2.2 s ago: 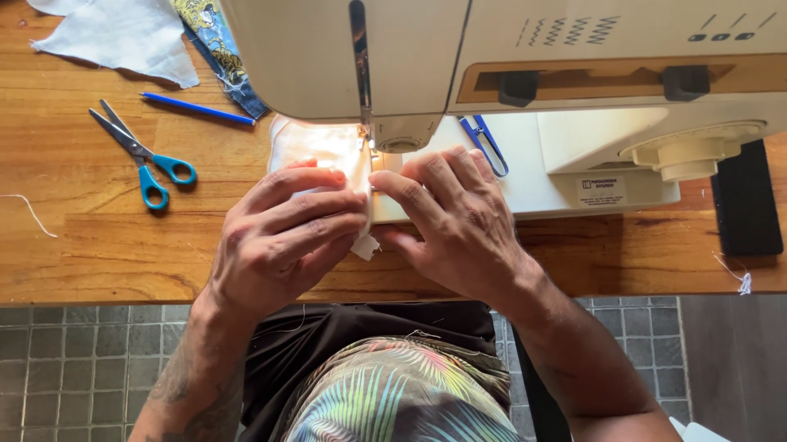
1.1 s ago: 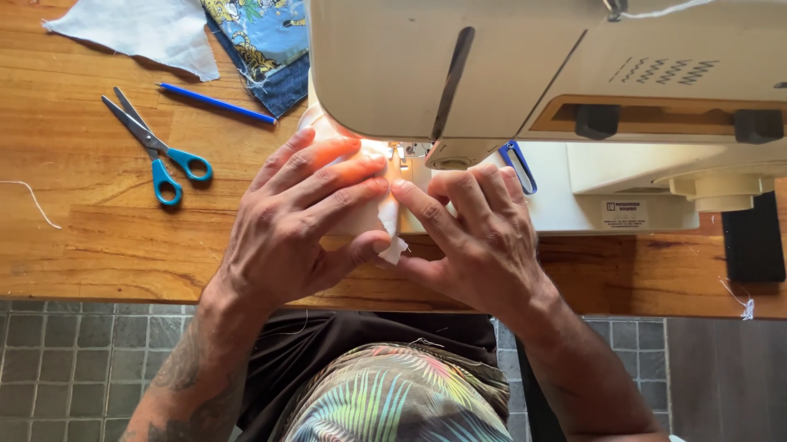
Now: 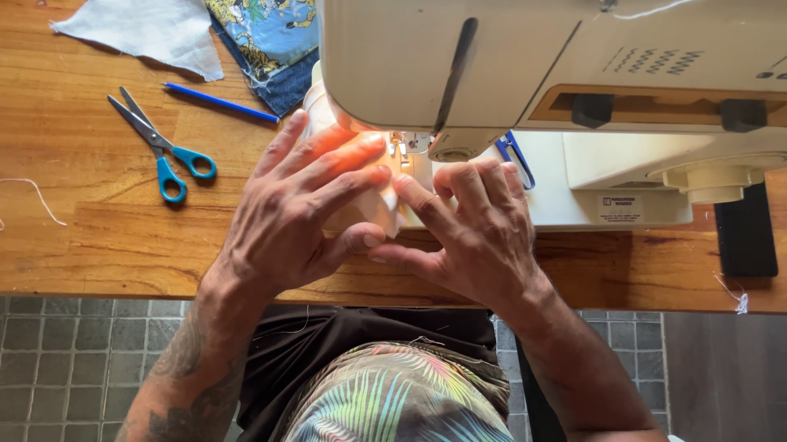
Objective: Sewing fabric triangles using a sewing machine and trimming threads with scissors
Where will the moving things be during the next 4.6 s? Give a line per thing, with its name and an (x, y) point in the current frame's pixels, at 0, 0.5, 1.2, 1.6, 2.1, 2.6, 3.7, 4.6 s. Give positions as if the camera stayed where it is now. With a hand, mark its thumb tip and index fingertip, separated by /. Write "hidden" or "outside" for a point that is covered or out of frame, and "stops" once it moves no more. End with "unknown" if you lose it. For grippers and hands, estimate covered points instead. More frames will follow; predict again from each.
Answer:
white fabric triangle: (350, 153) (350, 142) (383, 147) (383, 147) (368, 143) (357, 151) (318, 85) (314, 63)
left hand: (381, 236)/(385, 173) (379, 192)/(384, 177) (394, 176)/(391, 182) (397, 185)/(400, 185) (393, 203)/(401, 189) (386, 192)/(377, 172) (388, 158)/(368, 141) (379, 140)/(368, 117)
right hand: (364, 248)/(404, 186) (367, 249)/(402, 179) (379, 251)/(416, 187) (379, 247)/(413, 188) (377, 251)/(406, 185) (372, 250)/(403, 188) (368, 257)/(402, 171) (372, 252)/(429, 203)

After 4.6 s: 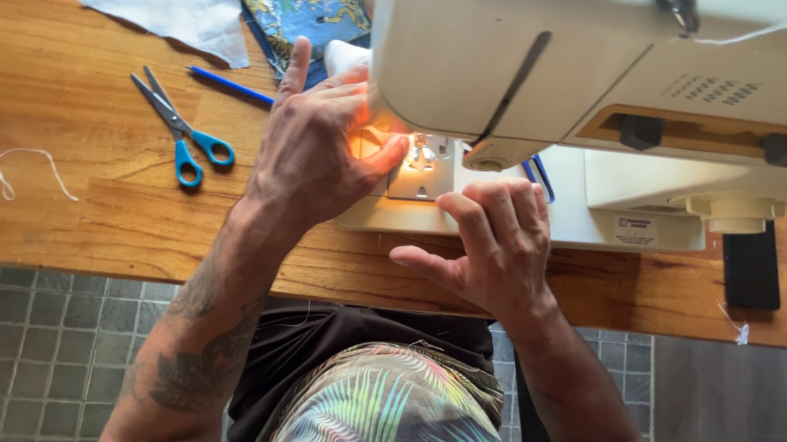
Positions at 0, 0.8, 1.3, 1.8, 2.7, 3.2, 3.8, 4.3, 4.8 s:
white fabric triangle: (347, 61) (357, 55) (366, 57) (379, 41) (374, 65) (378, 27) (361, 38) (294, 87) (285, 105)
blue thread snips: (537, 174) (537, 174) (537, 174) (537, 174) (537, 174) hidden hidden hidden (398, 210)
left hand: (404, 143)/(394, 120) (392, 117)/(376, 131) (390, 107)/(394, 120) (372, 74)/(396, 91) (392, 64)/(400, 83) (418, 126)/(421, 117) (377, 94)/(375, 95) (332, 145)/(327, 141) (330, 184)/(319, 148)
right hand: (388, 255)/(450, 211) (401, 251)/(450, 215) (401, 250)/(451, 215) (403, 249)/(448, 213) (596, 183)/(563, 212) outside (724, 267)/(734, 260) (534, 178)/(541, 207) (388, 228)/(409, 194)

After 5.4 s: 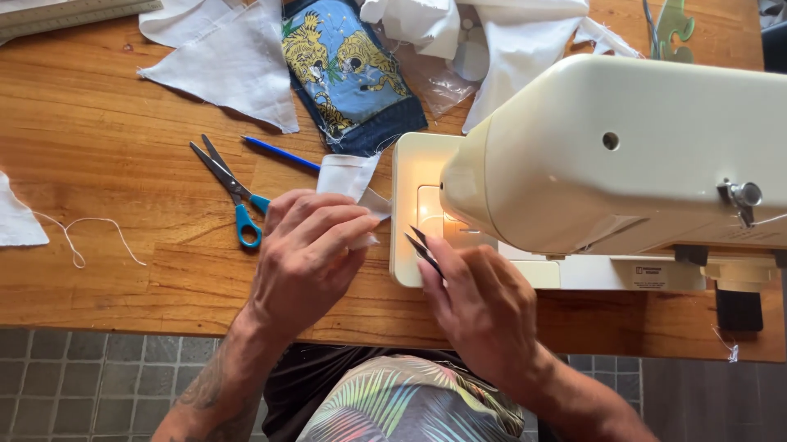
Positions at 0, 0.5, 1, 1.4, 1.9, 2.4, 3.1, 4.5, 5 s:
white fabric triangle: (349, 182) (331, 235) (263, 353) (271, 349) (311, 328) (345, 279) (414, 266) (442, 311) (314, 260)
blue thread snips: (425, 253) (488, 253) (541, 252) stops
left hand: (368, 228)/(374, 223) (277, 269)/(281, 243) (236, 327)/(234, 297) (296, 371)/(265, 293) (305, 271)/(306, 294) (345, 203)/(349, 225) (429, 184)/(428, 189) (476, 251)/(456, 209) (467, 250)/(440, 194)
right hand: (421, 261)/(432, 234) (495, 266)/(517, 244) (262, 434)/(298, 366) (299, 361)/(309, 360) (377, 346)/(377, 365) (415, 333)/(403, 350) (440, 338)/(442, 363) (532, 291)/(542, 267) (494, 282)/(495, 260)

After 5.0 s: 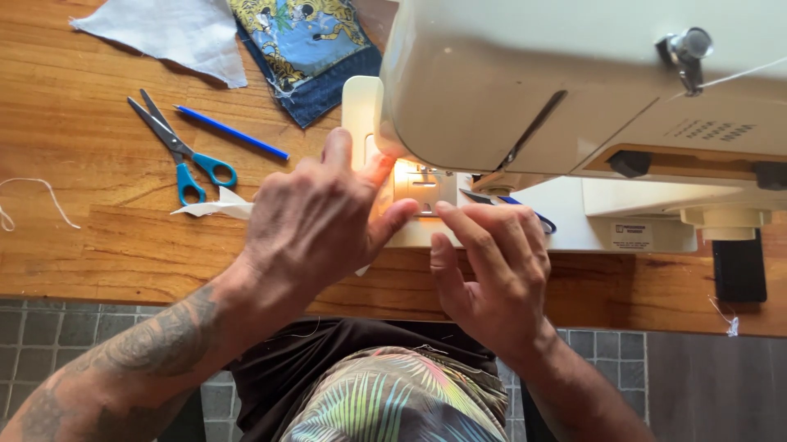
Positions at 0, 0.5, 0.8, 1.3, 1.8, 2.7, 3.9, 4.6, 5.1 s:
white fabric triangle: (228, 206) (228, 206) (346, 245) (368, 256) (373, 230) (402, 219) (390, 204) stops
left hand: (419, 207)/(389, 146) (338, 156)/(351, 130) (371, 159)/(379, 155) (384, 191)/(385, 163) (416, 172)/(367, 114) (443, 289)/(428, 184) (425, 303)/(422, 186) (426, 294)/(422, 187) (429, 295)/(422, 189)
right hand: (438, 235)/(439, 210) (398, 250)/(404, 226) (374, 264)/(425, 263) (407, 251)/(436, 246) (399, 241)/(413, 206) (507, 206)/(524, 213) (479, 168)/(487, 148) (478, 176)/(487, 157) (478, 180)/(487, 162)

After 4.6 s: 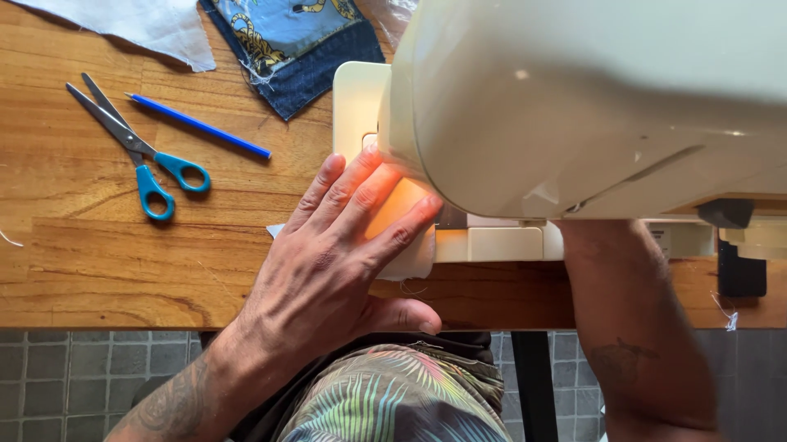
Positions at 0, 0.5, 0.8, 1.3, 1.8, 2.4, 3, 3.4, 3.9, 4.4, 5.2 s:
white fabric triangle: (400, 221) (400, 224) (400, 221) (402, 218) (408, 230) (381, 227) (378, 248) (378, 236) (384, 239) (383, 231) (386, 220)
left hand: (444, 329)/(435, 201) (445, 326)/(435, 204) (445, 324)/(432, 205) (450, 323)/(433, 209) (412, 244)/(411, 177) (403, 164)/(395, 162) (396, 168)/(406, 154) (397, 156)/(411, 139) (401, 185)/(398, 148) (399, 170)/(400, 136) (397, 154)/(395, 138)
right hand: (480, 167)/(489, 147) (480, 171)/(489, 152) (484, 173)/(494, 155) (504, 174)/(520, 144) (492, 221)/(466, 214) (419, 254)/(430, 223) (407, 272)/(433, 221) (405, 266)/(439, 207) (414, 264)/(435, 212) (414, 248)/(436, 210) (419, 243)/(434, 215)

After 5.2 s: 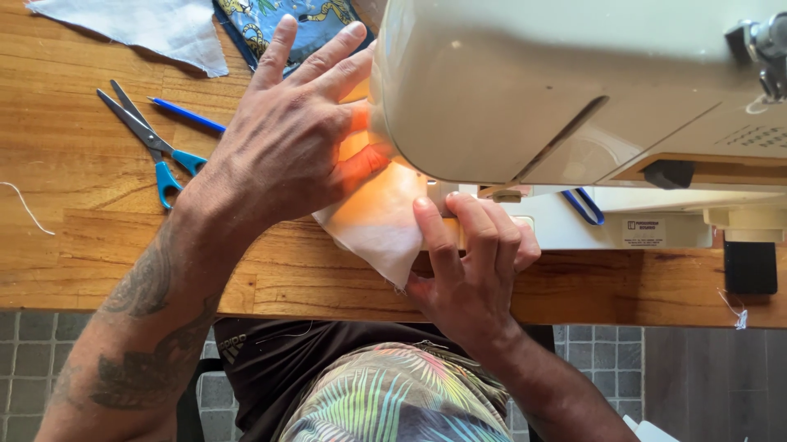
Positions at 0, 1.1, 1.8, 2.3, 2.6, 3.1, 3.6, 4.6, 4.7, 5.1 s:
white fabric triangle: (379, 211) (389, 199) (380, 175) (374, 157) (371, 145) (347, 80) (342, 92) (360, 129) stops
left hand: (388, 148)/(387, 134) (403, 177)/(410, 121) (393, 159)/(397, 116) (414, 185)/(413, 122) (411, 188)/(399, 105) (392, 158)/(389, 141) (415, 226)/(402, 146) outside/(367, 51) outside/(512, 62) outside
right hand: (412, 235)/(425, 206) (372, 257)/(427, 204) (365, 253)/(423, 213) (365, 256)/(427, 199) (363, 257)/(426, 199) (377, 255)/(427, 212) (385, 238)/(428, 211) (398, 258)/(429, 220) stops

